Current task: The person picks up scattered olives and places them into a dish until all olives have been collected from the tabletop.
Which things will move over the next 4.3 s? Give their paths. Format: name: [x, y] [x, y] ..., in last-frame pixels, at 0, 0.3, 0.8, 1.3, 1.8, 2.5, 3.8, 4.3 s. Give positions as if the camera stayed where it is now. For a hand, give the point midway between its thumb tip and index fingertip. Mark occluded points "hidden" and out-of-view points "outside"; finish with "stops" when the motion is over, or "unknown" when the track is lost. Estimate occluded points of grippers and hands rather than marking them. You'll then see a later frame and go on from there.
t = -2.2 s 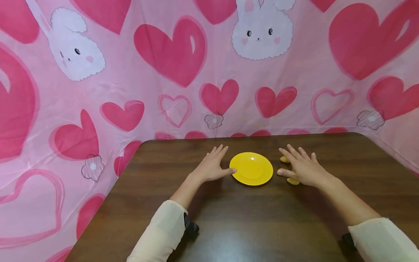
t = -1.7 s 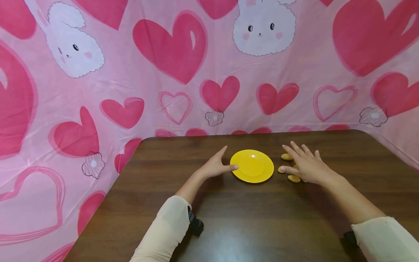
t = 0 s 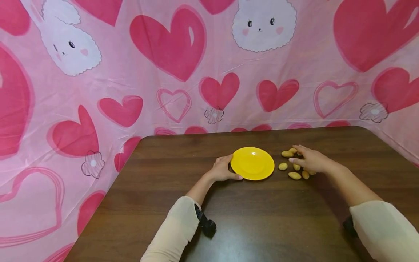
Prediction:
yellow-green olive: hidden hidden [301, 153] [300, 154] [300, 152] [293, 146] [259, 145] [247, 149]
right hand: [293, 154] [295, 152] [302, 151] [303, 154] [302, 153] [295, 146] [262, 147] [249, 150]

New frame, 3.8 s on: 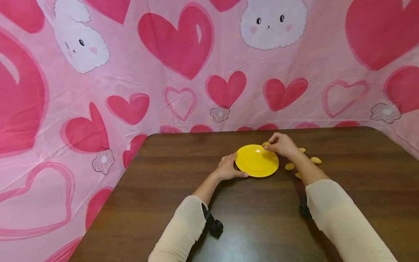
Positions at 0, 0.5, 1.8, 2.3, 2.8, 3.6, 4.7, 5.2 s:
yellow-green olive: [266, 145] [253, 149] [247, 153] stops
right hand: [269, 146] [256, 149] [249, 155] [256, 153] [272, 140] [303, 141] [304, 150] [304, 150]

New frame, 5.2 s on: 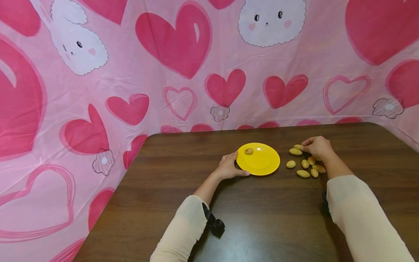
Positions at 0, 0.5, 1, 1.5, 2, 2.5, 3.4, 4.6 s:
yellow-green olive: [299, 147] [299, 146] [298, 143] [290, 142] [277, 143] [267, 145] [259, 150] [259, 150]
right hand: [305, 148] [305, 147] [303, 144] [295, 142] [282, 143] [271, 145] [262, 150] [262, 150]

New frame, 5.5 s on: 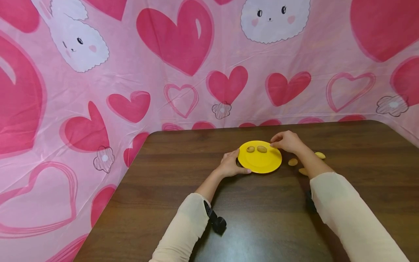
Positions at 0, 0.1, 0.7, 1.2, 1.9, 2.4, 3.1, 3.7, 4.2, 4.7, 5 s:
yellow-green olive: [298, 150] [298, 150] [298, 150] [298, 150] [297, 150] [297, 149] [291, 146] [282, 145] [273, 145] [262, 146] [256, 149]
right hand: [273, 144] [276, 143] [292, 140] [300, 145] [302, 150] [302, 150] [295, 145] [286, 145] [276, 146] [264, 147] [259, 149]

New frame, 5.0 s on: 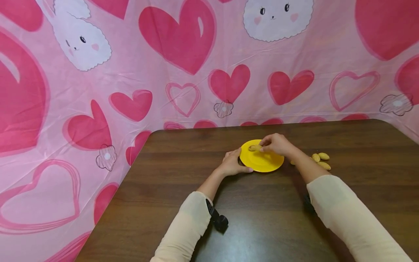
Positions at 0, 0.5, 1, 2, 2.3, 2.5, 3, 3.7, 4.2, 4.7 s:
right hand: [261, 148] [258, 151] [257, 152] [258, 154] [260, 149] [263, 144] [276, 140] [299, 139] [318, 143] [327, 152]

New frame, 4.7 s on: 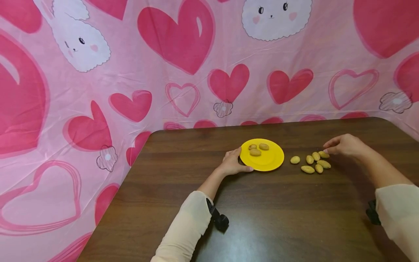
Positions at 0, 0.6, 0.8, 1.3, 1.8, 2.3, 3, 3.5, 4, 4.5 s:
yellow-green olive: [324, 154] [324, 154] [324, 154] [323, 152] [319, 148] [310, 147] [295, 146] [282, 145] [275, 147] [269, 150]
right hand: [327, 151] [326, 154] [326, 154] [326, 152] [321, 148] [311, 147] [295, 145] [283, 145] [275, 146] [270, 149]

